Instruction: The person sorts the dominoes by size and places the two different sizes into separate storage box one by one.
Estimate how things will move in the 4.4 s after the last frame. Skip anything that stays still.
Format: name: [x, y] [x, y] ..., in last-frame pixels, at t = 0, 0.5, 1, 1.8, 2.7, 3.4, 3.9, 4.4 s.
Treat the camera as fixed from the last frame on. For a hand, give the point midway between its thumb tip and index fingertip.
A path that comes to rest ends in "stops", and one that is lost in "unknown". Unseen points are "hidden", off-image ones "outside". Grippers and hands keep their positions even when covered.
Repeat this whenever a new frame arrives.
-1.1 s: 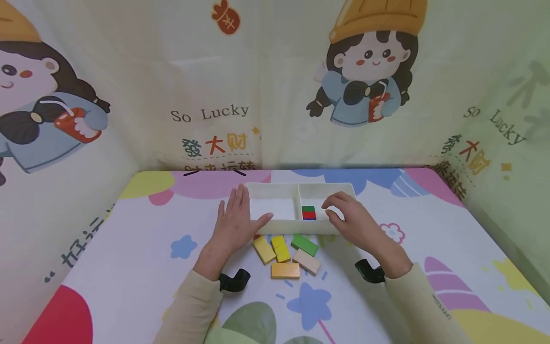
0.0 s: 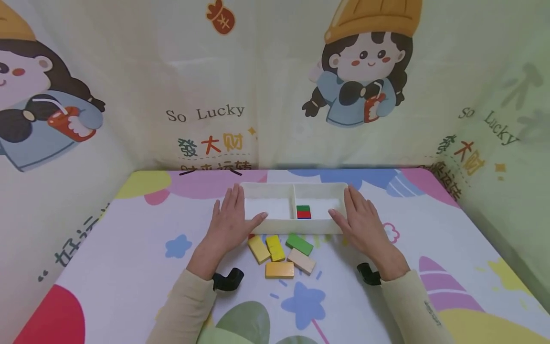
large beige domino: [301, 261] [301, 261] [301, 261] [301, 261] [308, 265] [311, 273] [312, 271] [311, 255]

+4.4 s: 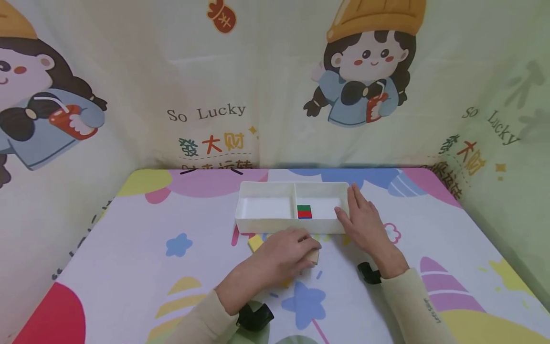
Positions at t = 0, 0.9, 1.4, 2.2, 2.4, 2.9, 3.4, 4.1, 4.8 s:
large beige domino: [313, 256] hidden hidden [285, 217] [287, 217] hidden hidden hidden hidden
large light green domino: [300, 244] [300, 244] [300, 244] [300, 244] [300, 244] [300, 244] [300, 244] [309, 252] [312, 256]
left hand: [317, 258] [291, 204] [290, 208] [292, 214] [292, 213] [294, 213] [307, 212] [309, 258] [316, 260]

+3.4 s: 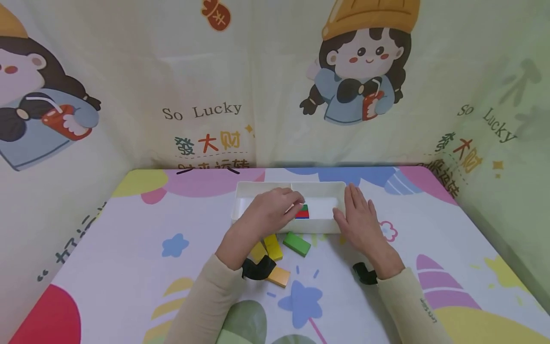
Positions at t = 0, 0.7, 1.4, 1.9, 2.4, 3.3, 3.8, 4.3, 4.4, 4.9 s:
large light green domino: [297, 244] [304, 250] [307, 254] [307, 255] [307, 255] [309, 238] [289, 204] [279, 202] [279, 202] [283, 211]
left hand: [302, 210] [304, 256] [311, 258] [308, 260] [310, 259] [311, 242] [293, 207] [281, 205] [281, 205] [285, 211]

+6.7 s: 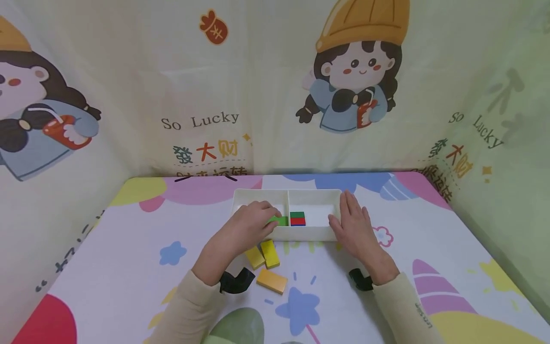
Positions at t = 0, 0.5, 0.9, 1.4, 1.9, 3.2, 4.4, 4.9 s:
large bright yellow domino: [270, 253] [270, 253] [274, 258] hidden hidden [291, 260] [280, 212] [278, 206]
left hand: [278, 224] [283, 252] [273, 264] [284, 262] [296, 260] [291, 260] [280, 218] [278, 211]

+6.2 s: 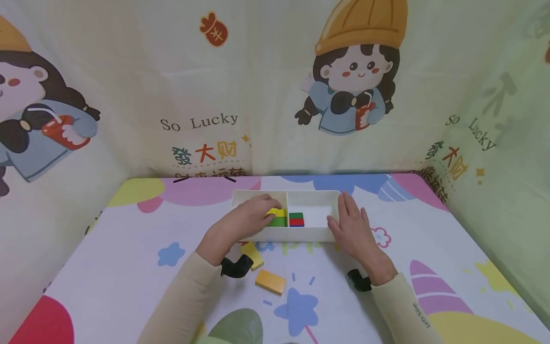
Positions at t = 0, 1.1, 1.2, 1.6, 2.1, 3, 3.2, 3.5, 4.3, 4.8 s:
large pale yellow domino: [253, 255] [253, 255] [253, 255] [253, 255] [253, 264] [248, 258] [250, 259] [250, 260] [255, 248] [260, 217]
left hand: [278, 217] [273, 258] [270, 260] [259, 266] [255, 260] [249, 256] [254, 252] [253, 254] [259, 253] [265, 222]

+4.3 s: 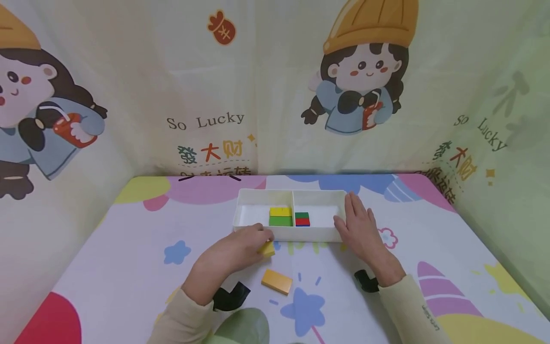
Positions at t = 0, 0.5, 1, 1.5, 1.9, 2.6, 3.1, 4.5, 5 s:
large pale yellow domino: [267, 248] [272, 218] [264, 218] [264, 223] hidden hidden hidden hidden hidden
large orange domino: [277, 282] [277, 282] [277, 282] [277, 282] [277, 282] [277, 282] [277, 282] [285, 272] [287, 270]
left hand: [266, 253] [272, 222] [264, 222] [263, 227] [270, 227] [283, 240] [290, 270] [288, 282] [288, 280]

